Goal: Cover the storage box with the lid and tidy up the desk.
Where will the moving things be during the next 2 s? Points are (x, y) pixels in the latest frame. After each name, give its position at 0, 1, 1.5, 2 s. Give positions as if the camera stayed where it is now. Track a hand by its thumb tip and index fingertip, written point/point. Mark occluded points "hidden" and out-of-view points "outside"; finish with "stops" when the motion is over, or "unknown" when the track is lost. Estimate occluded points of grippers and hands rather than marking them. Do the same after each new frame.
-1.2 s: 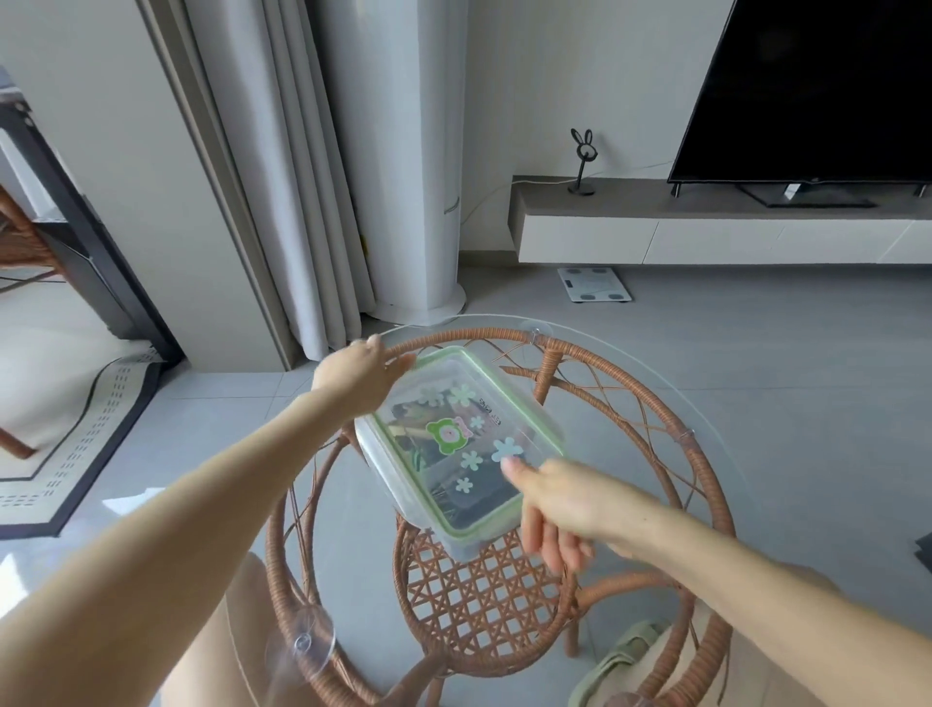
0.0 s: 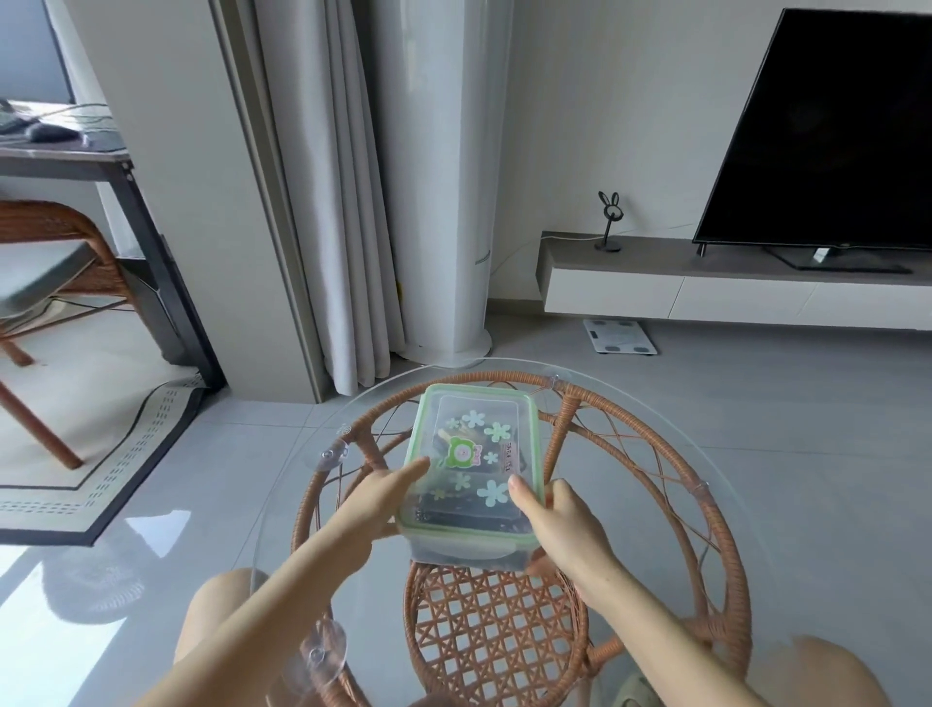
clear plastic storage box with green-rimmed floral lid: (473, 469) (126, 540) (302, 594) (461, 588)
left hand: (433, 455)/(440, 469) (47, 573)/(33, 573) (229, 594)/(231, 596) (413, 592)/(416, 587)
right hand: (512, 472)/(530, 505) (477, 471)/(493, 453) (521, 482)/(532, 458) (525, 483)/(539, 469)

